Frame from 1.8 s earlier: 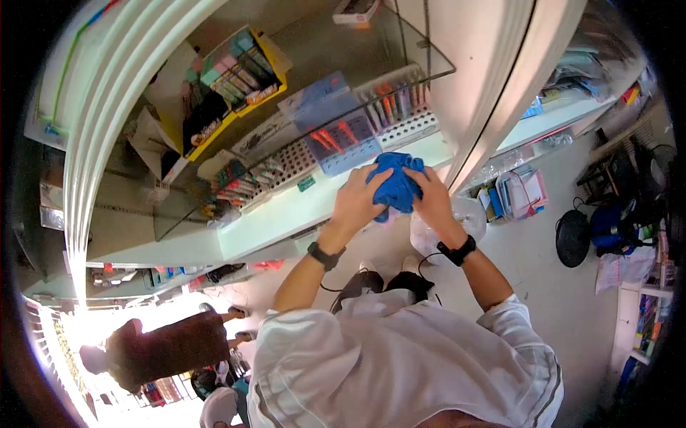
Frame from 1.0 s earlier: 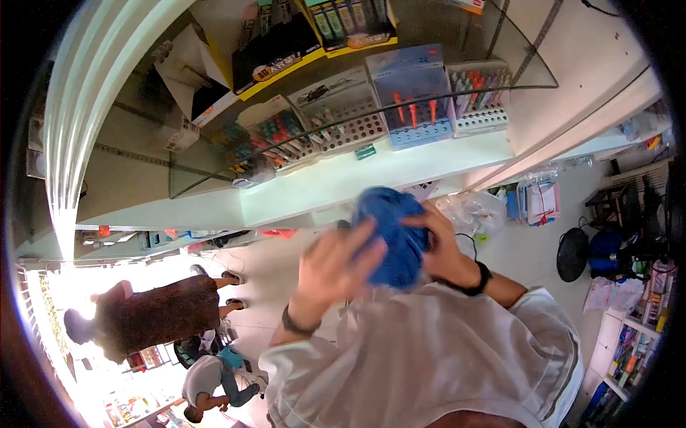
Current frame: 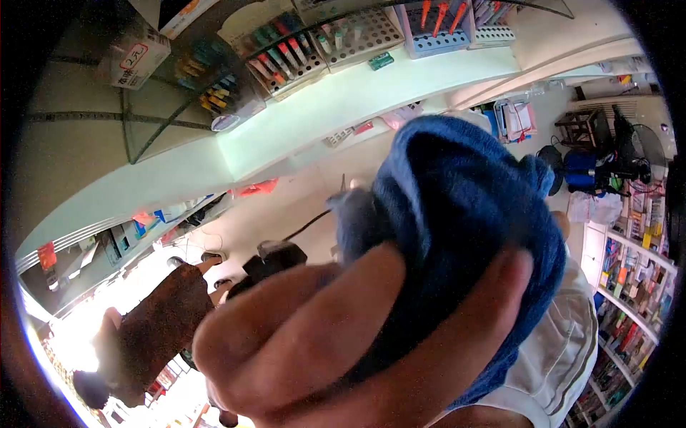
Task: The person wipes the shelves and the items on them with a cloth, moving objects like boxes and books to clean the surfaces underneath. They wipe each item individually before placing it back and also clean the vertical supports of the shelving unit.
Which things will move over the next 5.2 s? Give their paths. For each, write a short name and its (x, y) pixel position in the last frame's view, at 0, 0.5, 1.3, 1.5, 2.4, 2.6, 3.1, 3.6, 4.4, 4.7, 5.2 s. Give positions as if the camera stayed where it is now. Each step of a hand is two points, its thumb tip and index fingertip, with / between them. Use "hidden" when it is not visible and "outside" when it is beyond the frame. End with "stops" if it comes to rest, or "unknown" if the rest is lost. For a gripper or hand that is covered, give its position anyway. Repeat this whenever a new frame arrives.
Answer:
blue cloth: (466, 219) (354, 233) (326, 112) (346, 114) (382, 99) (454, 75) (499, 70) (435, 90) (271, 150) (288, 142) (383, 107)
left hand: (456, 387)/outside (330, 403)/outside (322, 134)/(304, 91) (341, 132)/(333, 89) (378, 116)/(368, 78) (448, 89)/(443, 56) (492, 84)/(497, 53) (431, 112)/(433, 73) (276, 171)/(260, 138) (288, 161)/(273, 126) (380, 122)/(370, 86)
right hand: (463, 275)/(458, 242) (393, 306)/(370, 287) (341, 120)/(326, 99) (364, 130)/(356, 103) (397, 105)/(387, 90) (463, 89)/(457, 67) (502, 84)/(502, 67) (448, 102)/(446, 89) (292, 161)/(288, 140) (305, 149)/(299, 135) (398, 117)/(387, 98)

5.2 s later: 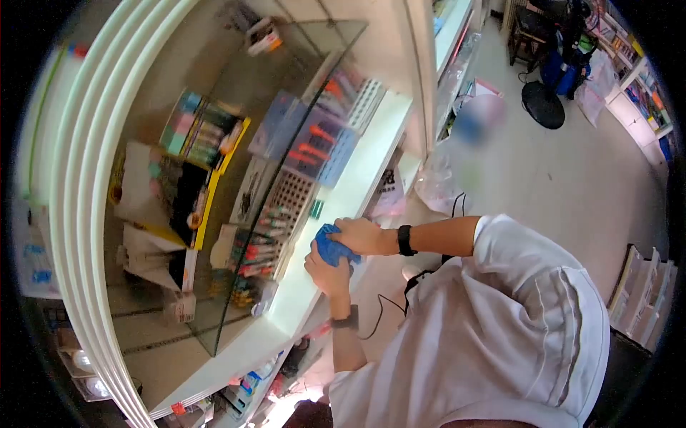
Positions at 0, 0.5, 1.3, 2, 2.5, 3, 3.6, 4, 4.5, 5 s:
blue cloth: (333, 245) (434, 142) (427, 18) (457, 44) (463, 5) (456, 29) (447, 43) (461, 8) (468, 14) (465, 3)
left hand: (340, 255)/(314, 240) (435, 157)/(414, 132) (426, 38)/(423, 11) (459, 62)/(454, 40) (474, 21)/(459, 2) (468, 40)/(451, 27) (458, 54)/(439, 41) (472, 17)/(457, 8) (474, 18)/(464, 16) (473, 8)/(463, 1)
right hand: (348, 243)/(331, 237) (453, 146)/(432, 129) (425, 29)/(427, 6) (466, 51)/(456, 33) (469, 10)/(460, 1) (466, 33)/(458, 27) (453, 41)/(447, 39) (469, 8)/(462, 7) (475, 15)/(467, 11) (472, 5)/(466, 3)

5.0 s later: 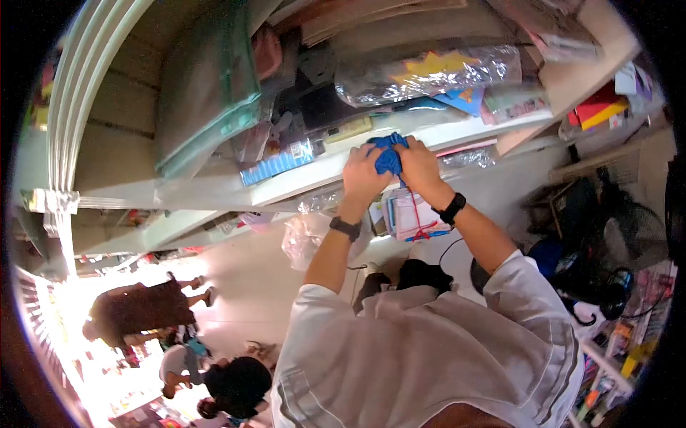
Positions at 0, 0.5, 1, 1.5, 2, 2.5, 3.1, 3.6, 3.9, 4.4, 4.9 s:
blue cloth: (388, 153) (351, 156) (412, 182) (295, 185) (308, 190) (391, 168) (572, 170) hidden (634, 70) hidden hidden
left hand: (385, 170)/(383, 150) (349, 165)/(338, 149) (405, 196)/(403, 177) (290, 207)/(285, 180) (312, 211)/(307, 188) (391, 187)/(391, 163) (558, 180)/(568, 156) unknown
right hand: (399, 162)/(396, 152) (365, 159)/(363, 153) (424, 191)/(418, 175) (314, 202)/(296, 175) (328, 207)/(313, 186) (406, 189)/(399, 167) (576, 191)/(582, 167) unknown

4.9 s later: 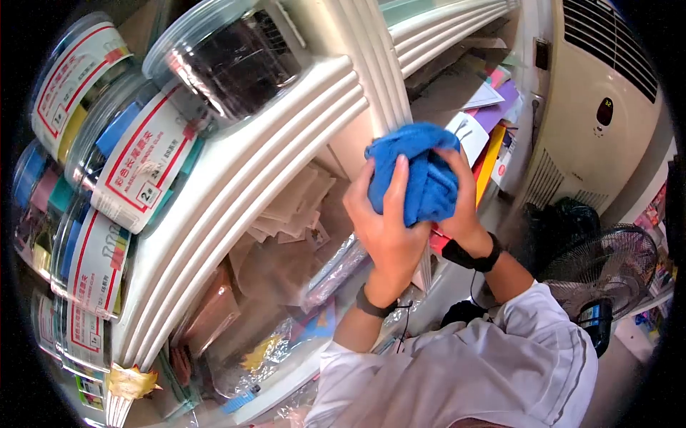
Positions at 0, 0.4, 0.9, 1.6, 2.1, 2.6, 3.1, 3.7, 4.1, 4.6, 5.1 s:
blue cloth: (416, 173) (407, 183) (444, 139) (434, 173) (493, 193) (463, 247) (451, 263) (422, 206) (426, 254) (428, 268) (425, 250)
left hand: (413, 201)/(401, 156) (456, 173)/(458, 153) (443, 171)/(465, 133) (444, 201)/(454, 173) (488, 274)/(525, 239) (455, 317)/(500, 301) (434, 331)/(477, 319) (423, 231)/(415, 201) (424, 274)/(421, 252) (428, 287)/(425, 263) (427, 266)/(412, 245)
right hand: (417, 184)/(429, 144) (432, 175)/(424, 158) (450, 142)/(435, 131) (433, 179)/(422, 156) (437, 247)/(425, 214) (428, 306)/(415, 265) (401, 332)/(385, 299) (420, 212)/(424, 189) (427, 256)/(428, 242) (432, 271)/(430, 259) (427, 253)/(429, 236)

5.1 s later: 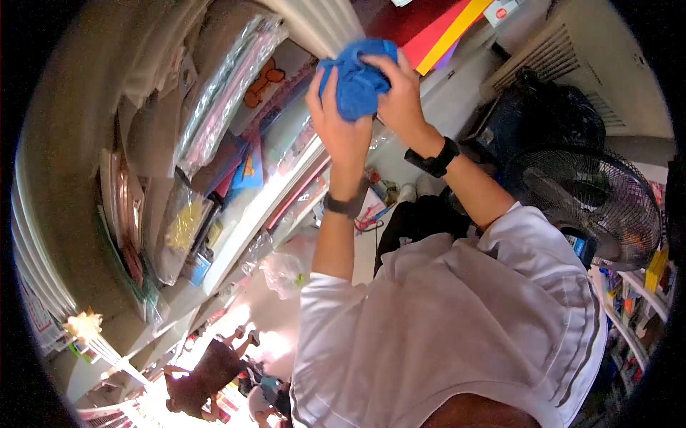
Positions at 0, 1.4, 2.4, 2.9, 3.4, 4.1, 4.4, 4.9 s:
blue cloth: (359, 78) (226, 267) (377, 152) (367, 115) (377, 114) (406, 107) (411, 98) (404, 100)
left hand: (363, 102)/(336, 70) (234, 279)/(223, 268) (370, 163)/(361, 147) (372, 125)/(366, 119) (375, 119)/(357, 112) (406, 113)/(407, 106) (408, 103)/(409, 93) (408, 103)/(413, 93)
right hand: (365, 83)/(367, 58) (231, 267)/(226, 262) (384, 160)/(383, 143) (365, 128)/(368, 118) (380, 123)/(387, 110) (396, 117)/(401, 106) (394, 106)/(396, 93) (393, 112)/(397, 92)

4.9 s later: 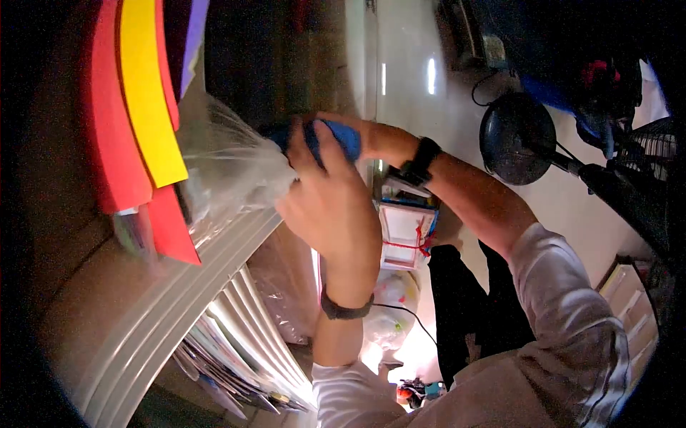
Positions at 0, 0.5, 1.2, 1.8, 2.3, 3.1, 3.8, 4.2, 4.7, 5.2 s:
blue cloth: (322, 140) (335, 131) (342, 121) (351, 121) (349, 116) (383, 195) (391, 362) outside (310, 414) (326, 405)
left hand: (328, 155)/(315, 127) (342, 154)/(331, 139) (320, 127)/(308, 113) (347, 128)/(336, 118) (356, 128)/(347, 117) (394, 225)/(380, 213) (398, 372)/(383, 370) outside (326, 417)/(308, 420) (330, 405)/(319, 408)
right hand: (331, 167)/(307, 125) (343, 148)/(328, 125) (334, 141)/(322, 120) (341, 142)/(328, 118) (350, 146)/(344, 138) (389, 192)/(386, 172) (400, 359)/(392, 350) outside (311, 412)/(303, 412) (331, 404)/(320, 402)

